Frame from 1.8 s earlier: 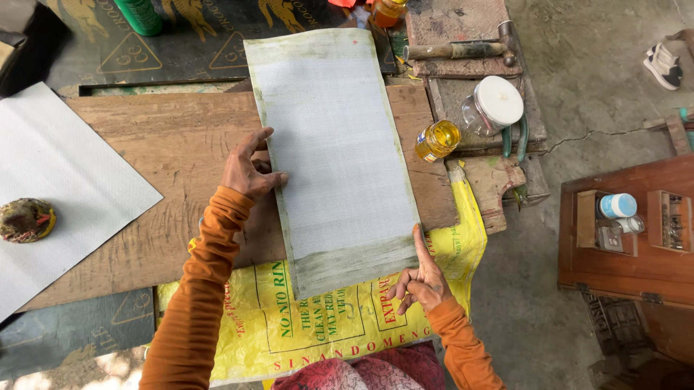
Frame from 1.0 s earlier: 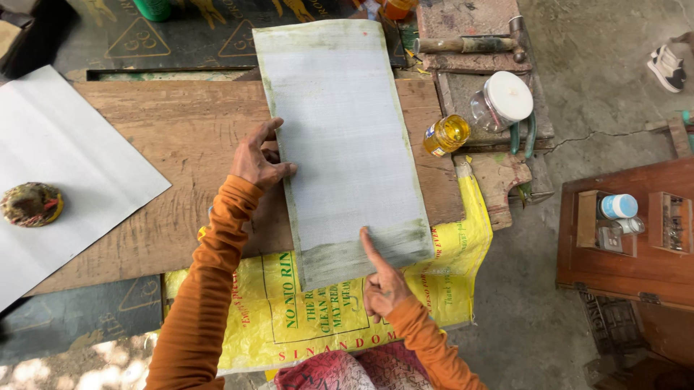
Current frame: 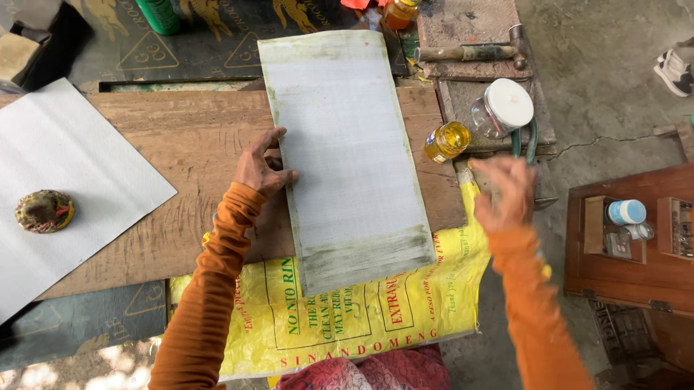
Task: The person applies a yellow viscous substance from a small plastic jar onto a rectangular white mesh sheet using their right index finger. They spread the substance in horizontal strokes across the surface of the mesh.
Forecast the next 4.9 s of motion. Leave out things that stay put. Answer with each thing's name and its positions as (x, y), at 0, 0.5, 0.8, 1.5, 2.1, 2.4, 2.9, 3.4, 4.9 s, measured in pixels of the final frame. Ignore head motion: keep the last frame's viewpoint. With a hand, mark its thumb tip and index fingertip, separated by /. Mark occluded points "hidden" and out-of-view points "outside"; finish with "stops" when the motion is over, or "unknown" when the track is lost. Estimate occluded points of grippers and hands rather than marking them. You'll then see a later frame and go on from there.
left hand: (296, 176)/(282, 129) (298, 175)/(282, 128) (298, 176)/(285, 128) (298, 179)/(285, 129) (298, 177)/(285, 128) (298, 179)/(285, 128) (300, 179)/(286, 130) (297, 178)/(285, 129) (306, 186)/(294, 132)
right hand: (484, 198)/(478, 167) (483, 154)/(461, 146) (491, 146)/(465, 144) (412, 269)/(426, 222) (365, 286)/(350, 228) (330, 303)/(312, 240) (431, 272)/(427, 221) (435, 283)/(418, 241) (508, 179)/(499, 169)

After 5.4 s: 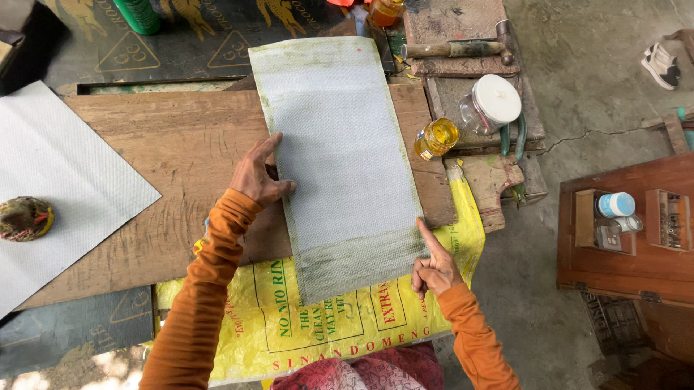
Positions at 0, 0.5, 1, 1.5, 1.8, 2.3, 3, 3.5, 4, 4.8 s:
white rectangular mesh sheet: (340, 167) (340, 166) (339, 163) (337, 147) (338, 146) (340, 154) (350, 165) (379, 164) stops
small open jar of yellow substance: (436, 139) (436, 139) (436, 139) (436, 139) (436, 139) (436, 139) (436, 139) (498, 168) (495, 176) (495, 174)
left hand: (294, 185)/(277, 132) (292, 186)/(276, 133) (291, 185)/(272, 129) (290, 166)/(265, 116) (290, 166)/(266, 114) (291, 173)/(271, 119) (304, 188)/(284, 132) (331, 179)/(313, 124) stops
right hand: (421, 273)/(421, 222) (384, 281)/(369, 232) (328, 300)/(297, 248) (340, 281)/(309, 243) (338, 278)/(307, 243) (404, 248)/(393, 207) (435, 168)/(482, 117) (485, 179)/(544, 132) (482, 188)/(532, 147) (501, 206)/(496, 187)

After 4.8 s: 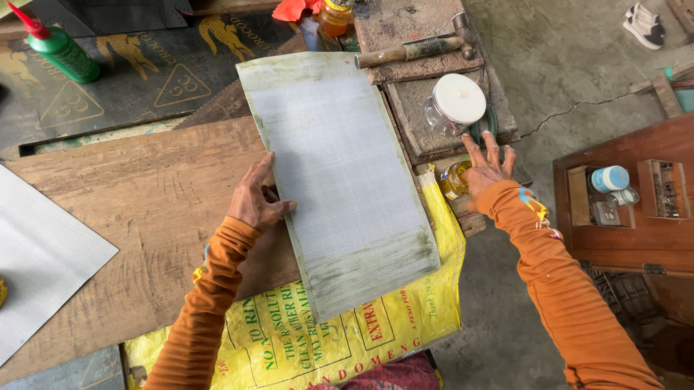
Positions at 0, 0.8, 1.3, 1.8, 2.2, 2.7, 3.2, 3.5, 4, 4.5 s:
right hand: (475, 209)/(468, 190) (477, 203)/(469, 185) (490, 194)/(479, 183) (427, 281)/(429, 229) (419, 288)/(420, 232) (362, 312)/(344, 254) (327, 311)/(305, 280) (428, 286)/(418, 238) (474, 234)/(466, 228) (488, 197)/(473, 178)

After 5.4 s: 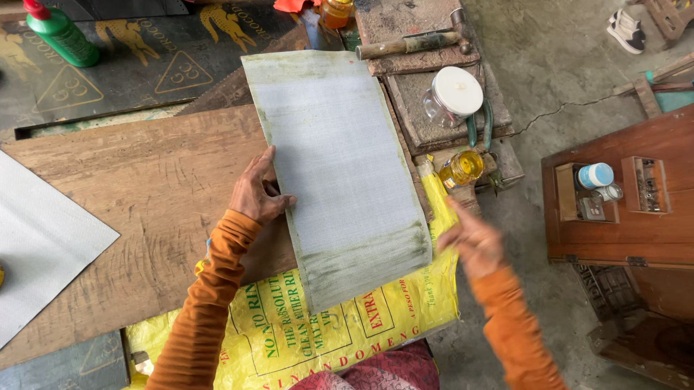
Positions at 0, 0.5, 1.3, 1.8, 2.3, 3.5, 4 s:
right hand: (448, 240)/(452, 201) (416, 276)/(418, 219) (336, 308)/(312, 248) (420, 262)/(415, 215) (420, 261)/(404, 229) (464, 188)/(466, 172) (475, 183)/(473, 166)

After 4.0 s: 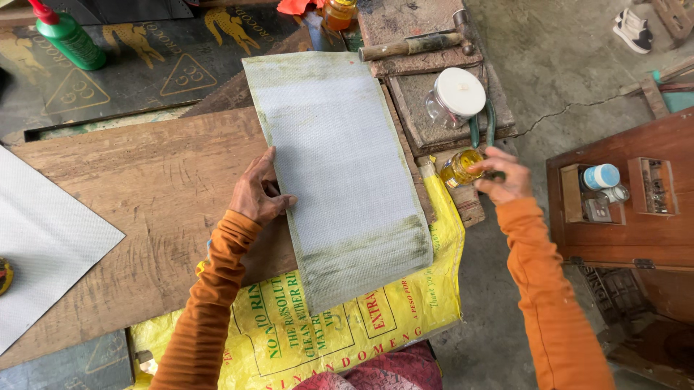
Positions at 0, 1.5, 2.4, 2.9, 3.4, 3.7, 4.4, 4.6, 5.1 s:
left hand: (296, 202)/(271, 148) (291, 205)/(267, 150) (289, 204)/(268, 150) (289, 201)/(263, 148) (288, 200)/(264, 148) (288, 200)/(263, 148) (285, 200)/(257, 150) (285, 201)/(260, 147) (294, 201)/(272, 144)
right hand: (480, 183)/(478, 167) (362, 290)/(341, 234) (337, 311)/(311, 257) (382, 266)/(361, 236) (428, 251)/(411, 217) (418, 265)/(403, 223) (454, 183)/(487, 133) (454, 184)/(487, 136) (448, 184)/(497, 134)

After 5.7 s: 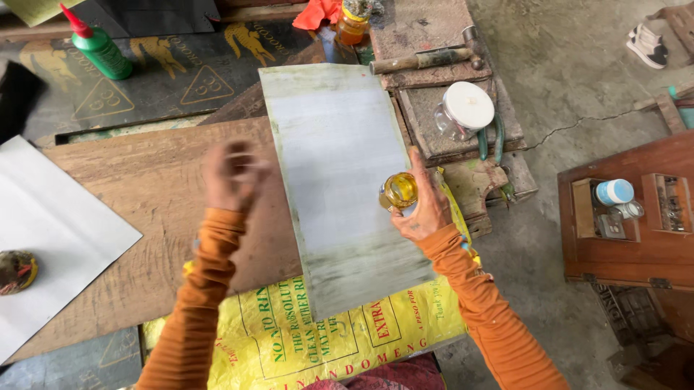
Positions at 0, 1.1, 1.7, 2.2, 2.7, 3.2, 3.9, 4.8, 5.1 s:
small open jar of yellow substance: (398, 193) (383, 209) (371, 199) (365, 201) (368, 200) (369, 204) (334, 161) (349, 171) (356, 181)
left hand: (266, 164)/(250, 144) (355, 196)/(372, 179) (354, 186)/(367, 183) (352, 189)/(360, 183) (355, 191)/(361, 182) (355, 194)/(359, 180) (319, 160)/(324, 156) (338, 164)/(341, 160) (346, 173)/(348, 167)
right hand: (395, 209)/(421, 148) (399, 225)/(393, 182) (390, 237)/(386, 216) (385, 224)/(383, 220) (383, 239)/(376, 219) (392, 231)/(378, 213) (472, 250)/(473, 203) (440, 277)/(488, 243) (447, 281)/(490, 246)

